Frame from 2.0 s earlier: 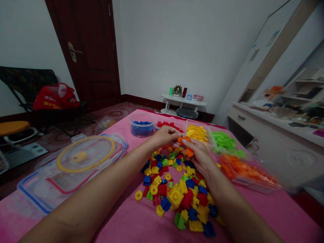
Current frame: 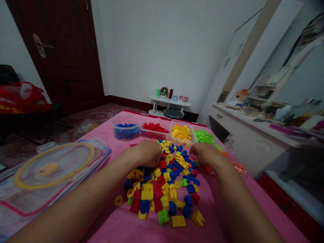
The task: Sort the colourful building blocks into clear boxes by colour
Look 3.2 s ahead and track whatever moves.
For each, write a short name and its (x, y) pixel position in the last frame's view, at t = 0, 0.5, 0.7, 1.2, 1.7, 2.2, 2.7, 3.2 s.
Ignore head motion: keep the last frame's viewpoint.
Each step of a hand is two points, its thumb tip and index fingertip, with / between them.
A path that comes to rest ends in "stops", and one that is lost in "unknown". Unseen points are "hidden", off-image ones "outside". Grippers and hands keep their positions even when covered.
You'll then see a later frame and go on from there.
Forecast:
pile of mixed building blocks: (165, 181) (164, 188) (163, 186) (159, 184) (151, 178) (159, 182) stops
left hand: (154, 163)/(155, 165) (186, 180)/(194, 170) (180, 173)/(181, 168) (154, 159)/(159, 160) (156, 143)/(159, 142) (158, 151)/(162, 151) (162, 139)/(163, 136) (163, 148)/(162, 147)
right hand: (200, 159)/(192, 154) (194, 155)/(190, 153) (192, 156)/(190, 158) (170, 157)/(167, 150) (153, 186)/(143, 179) (174, 147)/(170, 143) (177, 138)/(174, 140) (175, 139)/(175, 139)

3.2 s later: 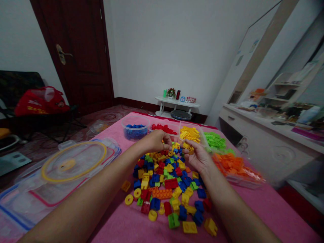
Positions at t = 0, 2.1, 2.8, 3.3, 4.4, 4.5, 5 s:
left hand: (172, 150)/(171, 149) (174, 138)/(177, 135) (173, 145)/(175, 145) (172, 132)/(175, 139) (174, 140)/(174, 142) (174, 141)/(174, 143) (176, 142)/(174, 147)
right hand: (185, 141)/(185, 141) (192, 120)/(191, 124) (194, 154)/(192, 153) (180, 142)/(180, 140) (195, 152)/(194, 147) (190, 157)/(192, 151) (188, 155)/(188, 153)

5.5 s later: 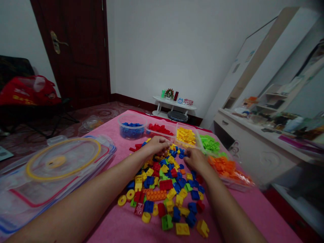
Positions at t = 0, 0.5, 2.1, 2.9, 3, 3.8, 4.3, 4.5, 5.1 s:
handful of blue blocks: hidden hidden hidden hidden hidden hidden (184, 149) (180, 153) (166, 148)
left hand: (173, 144)/(171, 147) (173, 144)/(172, 147) (155, 117)/(157, 116) (170, 146)/(166, 150) (169, 145)/(167, 149) (169, 151)/(170, 154) (170, 150)/(171, 152) (170, 150)/(171, 151) (169, 135)/(174, 141)
right hand: (188, 157)/(187, 155) (181, 158)/(179, 153) (184, 161)/(180, 158) (183, 157)/(173, 146) (186, 154)/(176, 149) (187, 154)/(184, 151) (181, 150)/(178, 147) (178, 154)/(174, 151) (175, 143)/(175, 134)

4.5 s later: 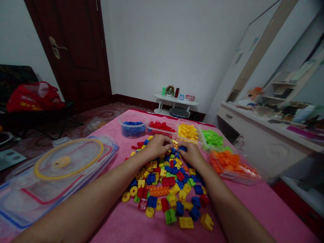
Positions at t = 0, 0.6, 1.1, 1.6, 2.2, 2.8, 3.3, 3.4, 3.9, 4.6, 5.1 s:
handful of blue blocks: (182, 148) (167, 144) (161, 141) (160, 141) (164, 145) (145, 112) hidden hidden hidden hidden hidden
handful of green blocks: hidden hidden hidden hidden hidden hidden hidden hidden hidden (195, 139) (190, 145)
left hand: (171, 146)/(173, 147) (170, 131)/(176, 137) (167, 134)/(168, 134) (167, 134)/(167, 134) (169, 132)/(174, 138) (149, 107)/(148, 109) (153, 130)/(153, 128) (156, 142)/(157, 140) (160, 132)/(161, 132) (154, 147)/(155, 146) (164, 141)/(160, 142)
right hand: (181, 150)/(176, 147) (176, 138)/(176, 130) (180, 157)/(179, 154) (178, 154)/(174, 149) (183, 140)/(181, 138) (190, 131)/(188, 132) (188, 141)/(186, 143) (185, 144)/(183, 145) (175, 156)/(170, 155) (197, 130)/(191, 134) (194, 186)/(192, 177)

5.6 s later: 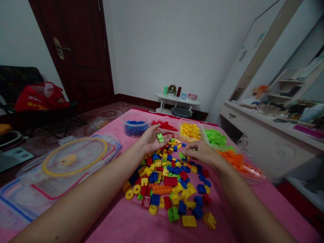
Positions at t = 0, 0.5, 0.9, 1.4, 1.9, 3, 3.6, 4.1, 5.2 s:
pile of mixed building blocks: (169, 180) (169, 180) (169, 180) (169, 180) (169, 180) (169, 180) (169, 180) (169, 180) (160, 175)
handful of green blocks: (187, 152) (181, 159) (176, 164) (185, 147) hidden (185, 151) (188, 151) (220, 130) hidden
small green block: (160, 138) (162, 145) (163, 151) (182, 136) hidden hidden hidden hidden hidden
left hand: (161, 126)/(167, 130) (188, 139)/(191, 140) (158, 126)/(170, 131) (184, 138)/(185, 132) (176, 138)/(179, 134) (179, 142)/(180, 141) (171, 140)/(172, 141) (172, 138)/(172, 140) (165, 133)/(165, 134)
right hand: (183, 153)/(188, 157) (182, 136)/(177, 144) (166, 147)/(168, 144) (185, 133)/(182, 136) unknown

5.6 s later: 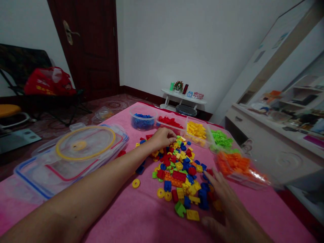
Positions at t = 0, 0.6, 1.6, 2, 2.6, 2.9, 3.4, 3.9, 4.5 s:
pile of mixed building blocks: (177, 173) (167, 165) (170, 156) (171, 156) (169, 165) stops
handful of red blocks: hidden hidden hidden hidden (174, 151) (195, 138) (190, 142) (192, 137) (197, 139)
left hand: (175, 139)/(177, 139) (175, 133)/(174, 140) (168, 108)/(170, 115) (167, 106)/(169, 112) (159, 129)/(161, 130) (152, 138)/(154, 134) (152, 138)/(154, 135) (177, 132)/(180, 129) (167, 115)/(167, 115)
right hand: (204, 214)/(206, 174) (173, 164)/(182, 145) (145, 161)/(149, 157) (130, 149)/(133, 139) (170, 152)/(169, 152) (188, 137)/(186, 135) (185, 142)/(185, 141) (195, 132)/(190, 133) (196, 131)/(194, 131)

